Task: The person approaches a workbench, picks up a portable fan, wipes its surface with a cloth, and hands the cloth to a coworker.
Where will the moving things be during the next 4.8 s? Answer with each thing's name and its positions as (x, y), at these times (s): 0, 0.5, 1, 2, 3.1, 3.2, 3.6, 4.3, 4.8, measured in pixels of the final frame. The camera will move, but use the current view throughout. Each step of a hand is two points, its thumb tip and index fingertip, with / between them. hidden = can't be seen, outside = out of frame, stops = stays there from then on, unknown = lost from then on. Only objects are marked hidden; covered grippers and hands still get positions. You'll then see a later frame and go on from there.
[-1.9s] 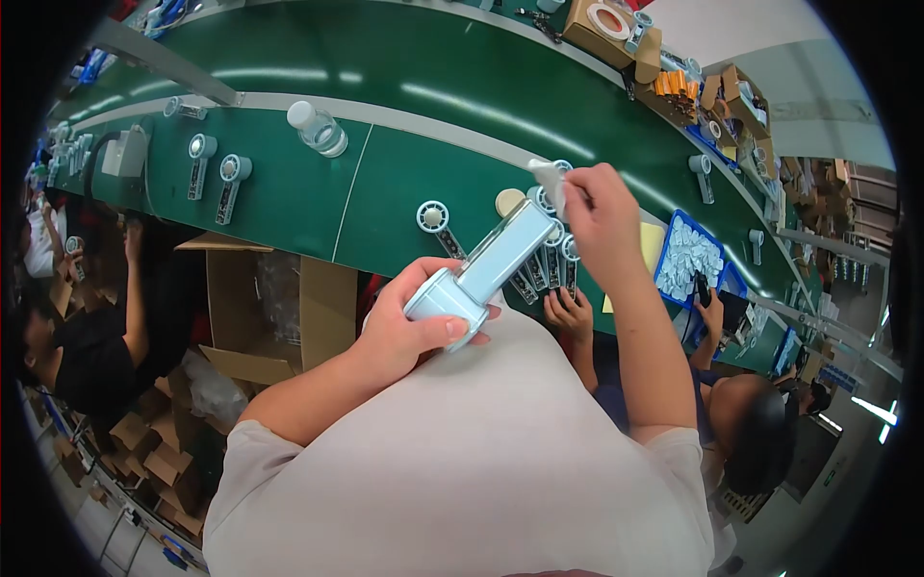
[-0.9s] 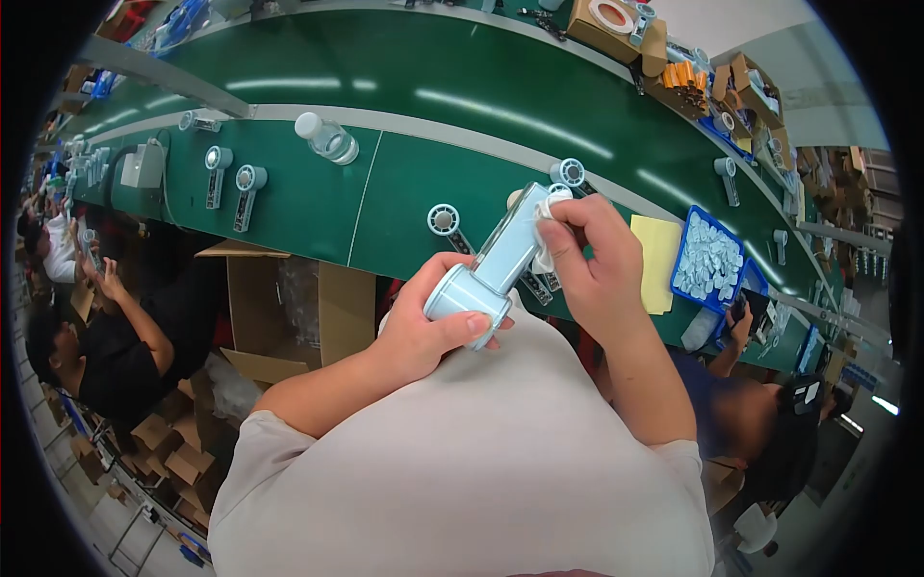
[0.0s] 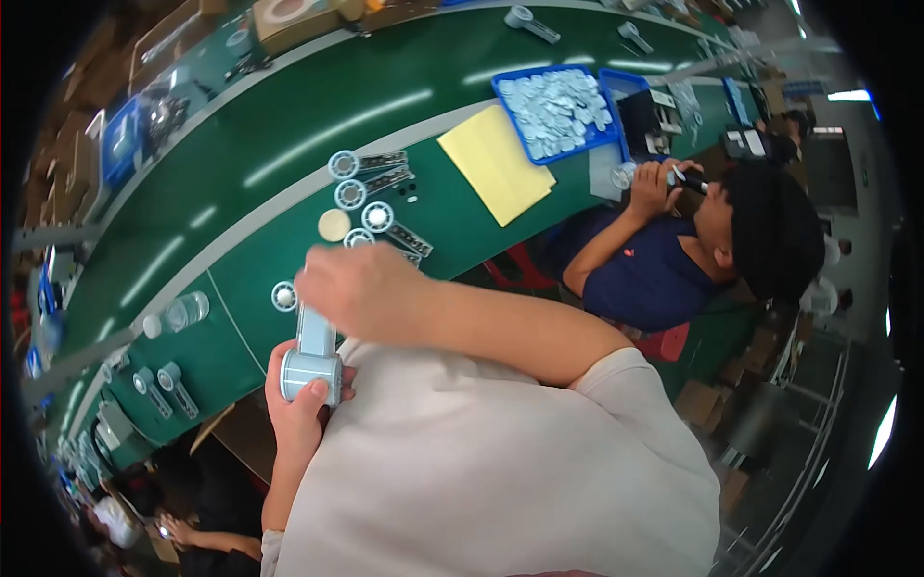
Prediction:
light blue portable fan: (313, 343) (396, 293) (400, 317) (303, 344) (333, 336) (339, 333) (343, 334) (363, 352) (376, 380)
white wiping cloth: (317, 264) (414, 220) (500, 188) (304, 305) (425, 211) (437, 205) (436, 208) (441, 230) (387, 319)
left hand: (322, 382)/(309, 341) (412, 366)/(380, 321) (424, 387)/(384, 319) (302, 355)/(294, 352) (314, 370)/(329, 405) (319, 368)/(337, 404) (322, 365)/(343, 396) (340, 382)/(360, 411) (347, 393)/(372, 413)
right hand: (327, 292)/(323, 287) (411, 305)/(402, 302) (513, 176)/(503, 177) (311, 283)/(301, 283) (443, 188)/(437, 187) (455, 185)/(449, 182) (455, 187)/(449, 184) (454, 218)/(444, 211) (422, 290)/(421, 288)

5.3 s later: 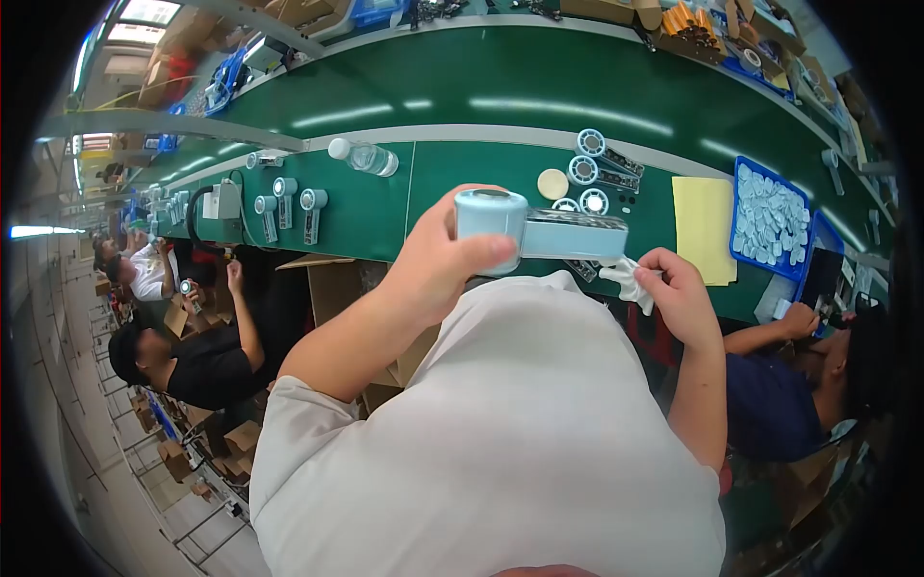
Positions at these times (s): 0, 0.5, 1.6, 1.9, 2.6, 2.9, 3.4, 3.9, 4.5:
light blue portable fan: (537, 234) (548, 243) (539, 251) (496, 203) (519, 231) (527, 227) (656, 234) (681, 228) (672, 224)
white wiping cloth: (628, 281) (624, 284) (555, 164) (646, 226) (557, 197) (635, 232) (665, 332) (663, 338) (572, 250)
left hand: (511, 260)/(504, 204) (437, 242)/(518, 219) (477, 228)/(510, 226) (458, 213)/(499, 210) (492, 218)/(564, 231) (502, 226)/(556, 250) (639, 250)/(654, 227) (654, 238)/(678, 209) (323, 214)/(300, 198)
right hand: (645, 278)/(642, 279) (635, 274)/(632, 275) (592, 188)/(590, 175) (664, 234)/(662, 229) (560, 222)/(557, 213) (656, 248)/(657, 245) (672, 340)/(673, 339) (669, 342)/(669, 340) (585, 239)/(584, 241)

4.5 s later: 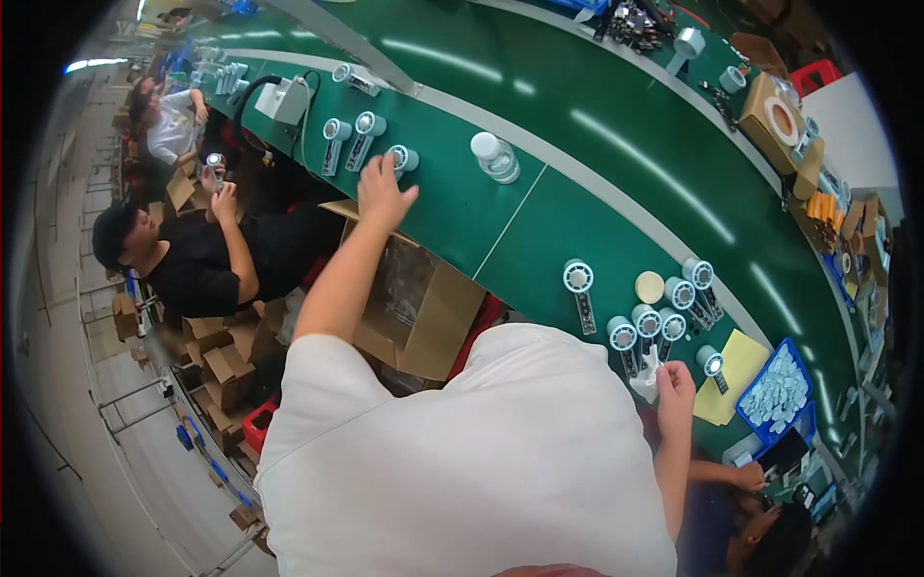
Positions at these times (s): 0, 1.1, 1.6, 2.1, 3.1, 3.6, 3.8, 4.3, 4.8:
light blue portable fan: (400, 162) (557, 324) (585, 350) (584, 342) (573, 332) (567, 327) (566, 327) (558, 321) (538, 299)
left hand: (413, 188)/(395, 157) (552, 350)/(558, 303) (579, 372)/(593, 332) (577, 364)/(589, 323) unknown

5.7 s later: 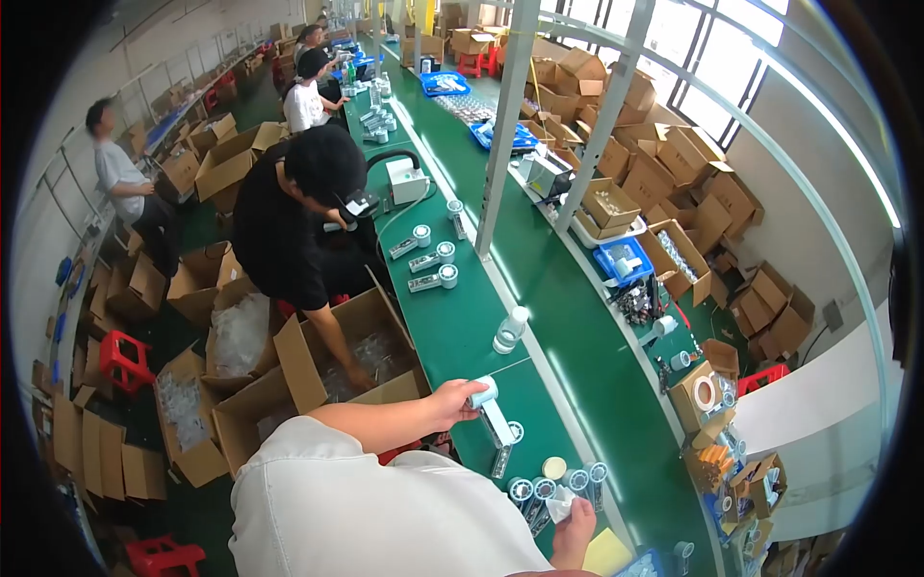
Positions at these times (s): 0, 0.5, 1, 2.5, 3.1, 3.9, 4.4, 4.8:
white wiping cloth: (560, 503) (562, 502) (557, 500) (537, 502) stops
light blue portable fan: (491, 408) (494, 403) (477, 406) (488, 443) stops
left hand: (482, 387)/(487, 392) (481, 382)/(486, 387) (464, 387)/(471, 392) (481, 421)/(488, 415) (483, 427)/(493, 420) unknown
right hand: (577, 502)/(574, 500) (578, 500)/(575, 498) (578, 499)/(573, 497) (553, 497)/(549, 495) stops

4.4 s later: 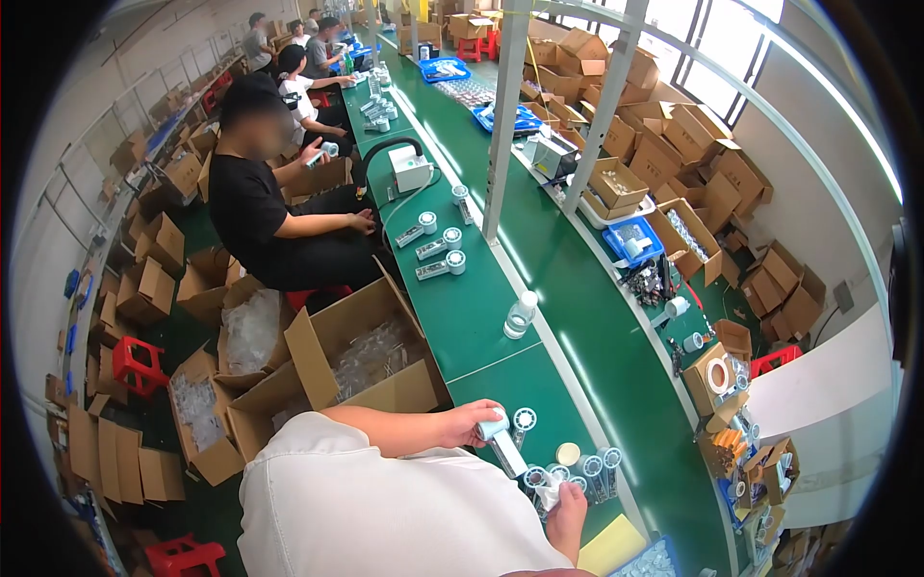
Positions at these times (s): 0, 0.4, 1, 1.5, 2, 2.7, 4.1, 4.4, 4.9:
light blue portable fan: (501, 439) (501, 438) (504, 437) (504, 439) (502, 445) (499, 448) (528, 442) stops
left hand: (497, 419)/(503, 414) (497, 416)/(503, 413) (500, 416)/(505, 413) (501, 416)/(506, 414) (501, 420)/(505, 426) (491, 436)/(492, 438) (526, 444)/(518, 438) (529, 448)/(520, 439) (531, 456)/(523, 441)

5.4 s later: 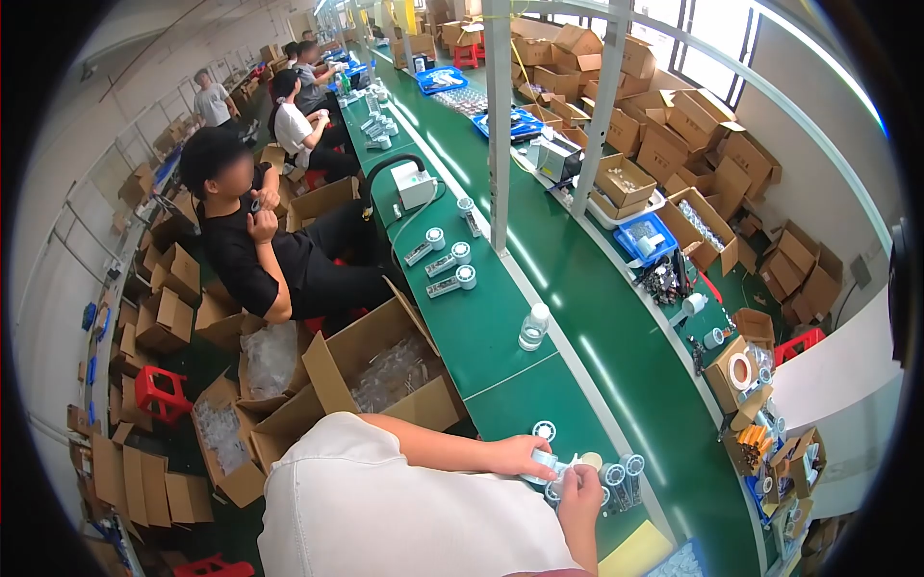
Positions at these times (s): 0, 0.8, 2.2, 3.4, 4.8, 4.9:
white wiping cloth: (569, 472) (570, 468) (573, 460) (579, 443) (591, 461) (590, 458)
light blue portable fan: (550, 466) (550, 467) (553, 460) (558, 457) (508, 374) (515, 372)
left hand: (551, 477)/(545, 460) (552, 480)/(547, 460) (552, 474)/(548, 455) (549, 465)/(550, 446) (499, 394)/(497, 371) (498, 393)/(501, 364)
right hand: (571, 475)/(572, 474) (566, 477)/(569, 475) (580, 463)/(585, 461) (582, 455)/(585, 454) (600, 462)/(599, 463) (600, 461)/(598, 460)

